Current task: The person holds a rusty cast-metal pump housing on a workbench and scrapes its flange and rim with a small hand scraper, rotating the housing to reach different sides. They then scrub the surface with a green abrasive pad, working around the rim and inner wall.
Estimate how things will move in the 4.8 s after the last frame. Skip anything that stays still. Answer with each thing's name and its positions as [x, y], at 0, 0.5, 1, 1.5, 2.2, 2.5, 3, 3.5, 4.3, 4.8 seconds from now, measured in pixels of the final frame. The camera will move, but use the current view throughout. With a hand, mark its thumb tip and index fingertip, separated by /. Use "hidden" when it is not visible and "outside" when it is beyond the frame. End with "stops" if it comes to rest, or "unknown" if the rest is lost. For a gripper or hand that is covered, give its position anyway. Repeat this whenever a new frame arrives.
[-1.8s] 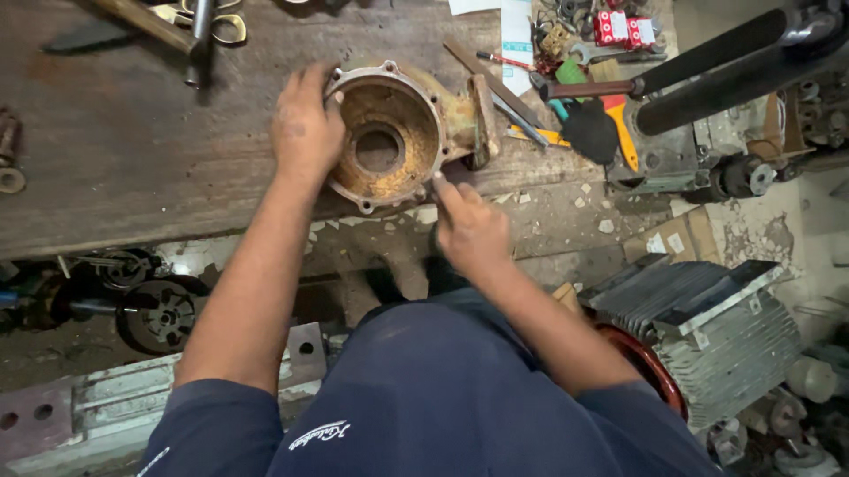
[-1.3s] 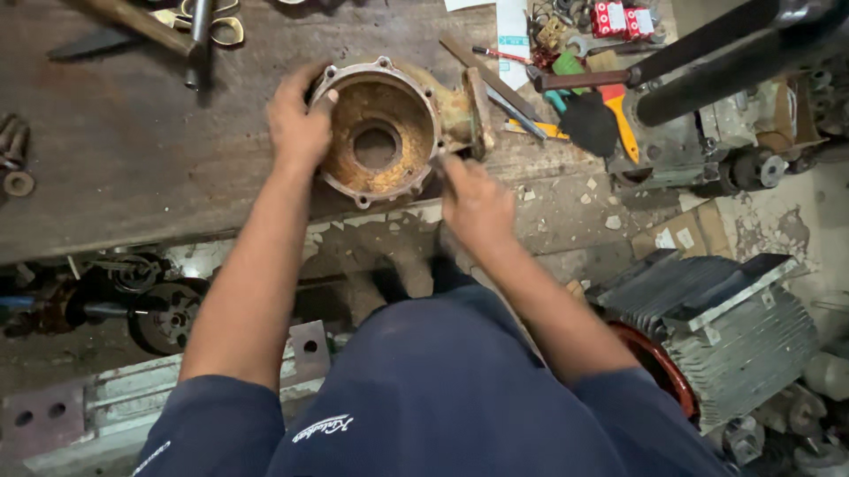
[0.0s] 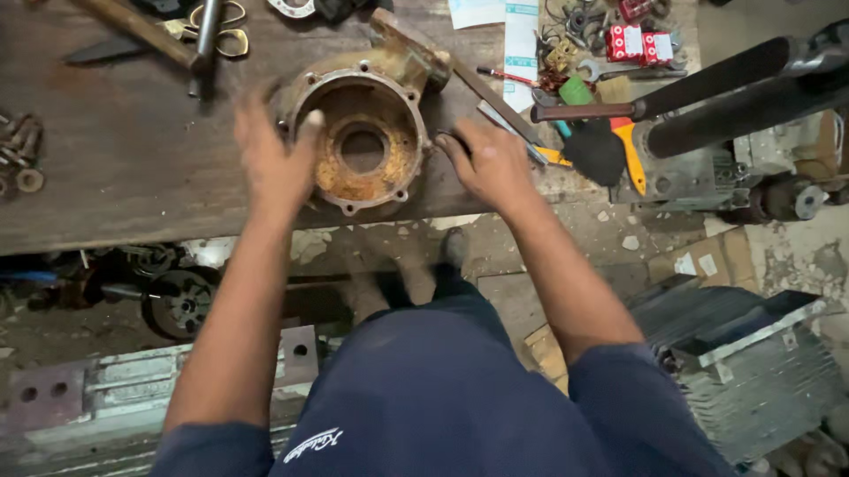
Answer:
rusty cast-metal pump housing: [363, 133] [379, 137] [382, 136] [372, 137] [372, 145] [370, 142] stops
small hand scraper: [446, 138] [453, 137] [457, 131] [464, 110] [444, 142] [444, 121] [440, 119] [442, 128] [428, 96] [421, 92]
left hand: [313, 120]/[271, 83] [344, 117]/[313, 74] [348, 116]/[319, 73] [325, 115]/[306, 72] [311, 132]/[300, 88] [309, 126]/[301, 87] stops
right hand: [441, 139]/[454, 135] [451, 130]/[466, 122] [454, 127]/[472, 126] [458, 118]/[469, 113] [442, 145]/[457, 132] [440, 129]/[458, 119] [436, 130]/[449, 118] [440, 138]/[452, 127] [426, 106]/[440, 98] [420, 96]/[428, 88]

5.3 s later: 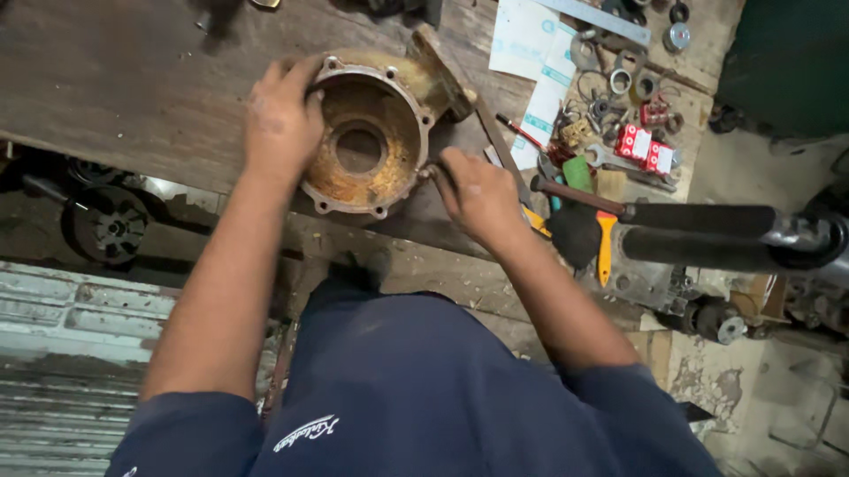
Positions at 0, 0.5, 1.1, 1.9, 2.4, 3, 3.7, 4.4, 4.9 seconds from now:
small hand scraper: [436, 170] [432, 170] [456, 194] [456, 168] [457, 175] [453, 173] [448, 181] [450, 169] [444, 183]
left hand: [316, 96]/[318, 55] [309, 85]/[314, 46] [307, 97]/[274, 60] [298, 139]/[299, 76] [304, 138]/[301, 79] [341, 111]/[339, 63] [345, 108]/[339, 60] stops
right hand: [432, 170]/[442, 158] [431, 174]/[447, 172] [450, 198]/[462, 190] [453, 173]/[468, 175] [456, 178]/[469, 171] [450, 185]/[465, 174] [444, 182]/[459, 177] [445, 182]/[461, 180] [438, 196]/[455, 193]

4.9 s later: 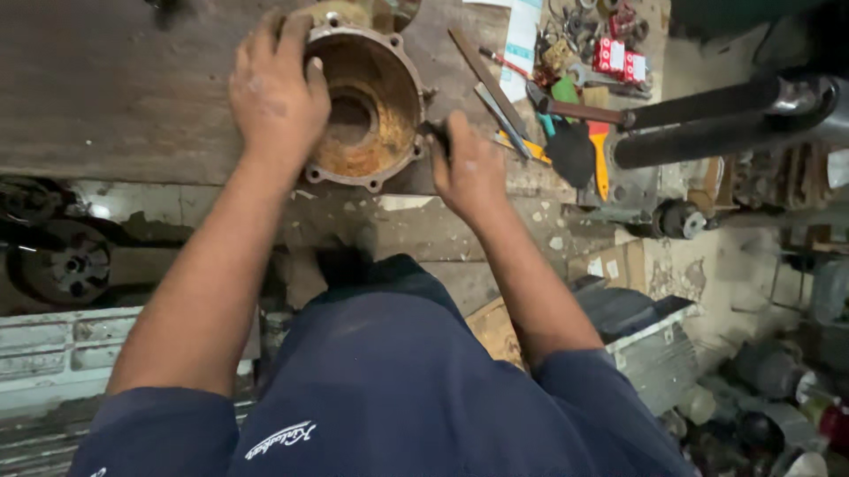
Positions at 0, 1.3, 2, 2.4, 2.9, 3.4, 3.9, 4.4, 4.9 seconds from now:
rusty cast-metal pump housing: [356, 99] [349, 92] [370, 100] [373, 102] [378, 101] [379, 98] stops
small hand scraper: [435, 133] [459, 153] [447, 156] [454, 140] [451, 144] [449, 152] [430, 175] [431, 179] [454, 171]
left hand: [317, 66]/[303, 15] [337, 181]/[297, 55] [377, 188]/[318, 79] [383, 195]/[317, 78] [381, 58]/outside [369, 57]/[331, 7] [368, 53]/[331, 6] stops
right hand: [431, 147]/[448, 141] [448, 152]/[459, 146] [446, 155]/[464, 143] [451, 154]/[465, 148] [448, 156]/[464, 150] [445, 164]/[461, 157] [429, 177]/[443, 168] [425, 180]/[438, 175] [442, 177]/[456, 172]

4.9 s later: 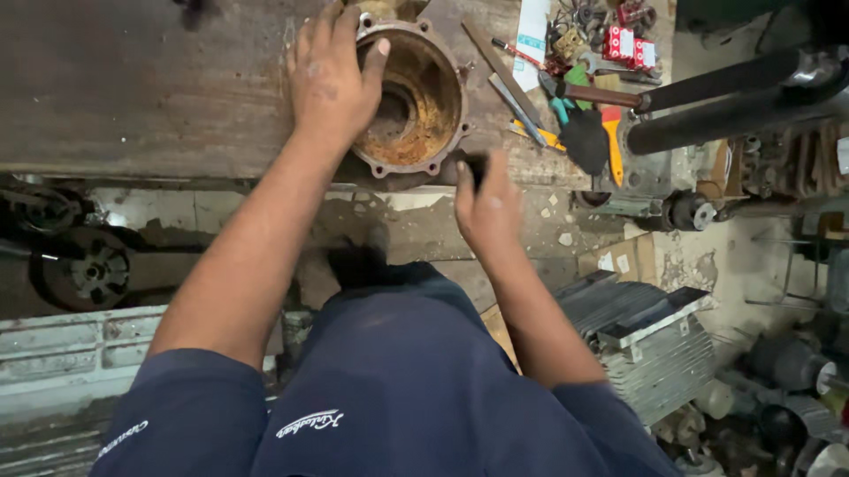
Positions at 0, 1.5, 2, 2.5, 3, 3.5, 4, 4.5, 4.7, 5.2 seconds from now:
rusty cast-metal pump housing: [399, 93] [385, 96] [373, 100] [369, 106] [365, 107] [367, 107] [355, 114] [369, 124] [380, 124] [393, 122]
small hand scraper: [470, 163] [467, 114] [461, 102] [452, 112] [458, 139] [459, 112] [438, 103] [484, 126] [457, 80] [460, 77]
left hand: [384, 46]/[352, 0] [337, 58]/[334, 14] [328, 60]/[327, 18] [318, 67]/[317, 26] [314, 65]/[308, 35] [322, 64]/[300, 36] [324, 65]/[294, 49] [365, 70]/[346, 23] [379, 73]/[354, 32] [397, 70]/[368, 29]
right hand: [458, 169]/[472, 163] [461, 121]/[476, 117] [453, 104]/[463, 101] [439, 113]/[446, 105] [436, 146]/[451, 135] [444, 114]/[453, 108] [427, 114]/[421, 85] [468, 129]/[471, 104] [460, 88]/[457, 71] [456, 86]/[457, 73]

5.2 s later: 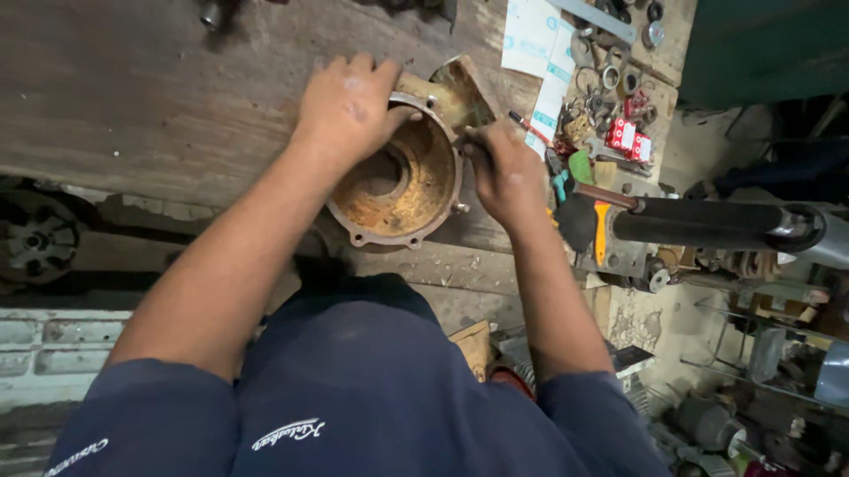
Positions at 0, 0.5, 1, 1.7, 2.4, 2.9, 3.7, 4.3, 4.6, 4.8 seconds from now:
rusty cast-metal pump housing: [398, 164] [397, 165] [391, 170] [375, 155] [364, 149] [357, 152] [362, 152] [365, 161] stops
small hand scraper: [472, 138] [471, 187] [467, 217] [494, 226] [455, 191] [459, 214] [443, 202] [446, 181] [435, 174] [435, 173]
left hand: [412, 117]/[391, 72] [407, 116]/[390, 70] [403, 118]/[381, 75] [367, 100]/[336, 66] [418, 140]/[430, 101] [436, 145]/[443, 132] [393, 102]/[382, 72] [338, 112]/[366, 74] [341, 94]/[373, 72] [338, 95]/[371, 72]
right hand: [467, 146]/[471, 134] [467, 190]/[462, 172] [467, 216]/[471, 202] [481, 225]/[490, 217] [449, 197]/[451, 179] [453, 218]/[454, 204] [444, 216]/[439, 187] [455, 198]/[444, 173] [446, 199]/[438, 176] [445, 195]/[438, 174]

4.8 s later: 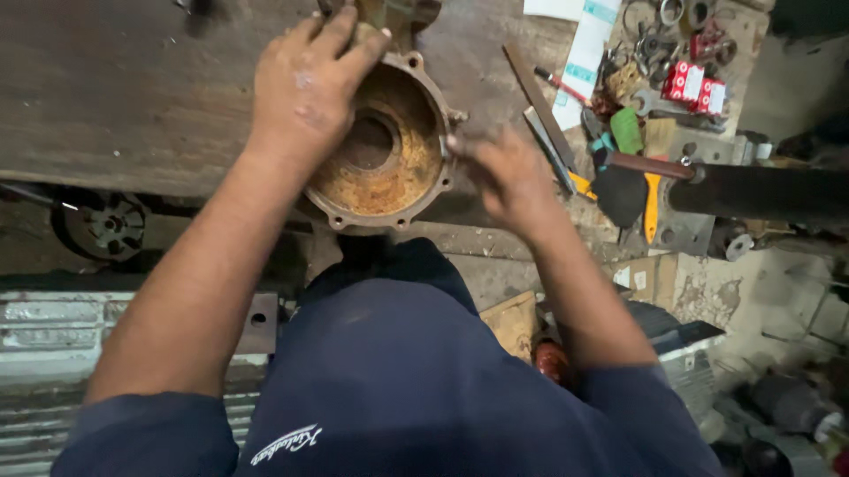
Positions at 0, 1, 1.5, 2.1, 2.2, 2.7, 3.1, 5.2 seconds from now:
rusty cast-metal pump housing: [375, 135] [368, 130] [360, 122] [362, 124] [360, 124] [360, 126] [351, 113] hidden
small hand scraper: [451, 146] [443, 144] [444, 132] [446, 125] [437, 140] [443, 130] [473, 90] [465, 104]
left hand: [338, 67]/[371, 36] [350, 67]/[357, 32] [340, 59]/[350, 24] [341, 58]/[349, 29] [340, 59]/[349, 29] [340, 58]/[350, 27] [338, 57]/[264, 25] unknown
right hand: [464, 169]/[453, 147] [460, 161]/[455, 145] [449, 157]/[446, 138] [457, 150]/[458, 137] [461, 153]/[456, 140] [460, 148]/[455, 135] [476, 101]/[477, 87] [478, 110]/[475, 109]

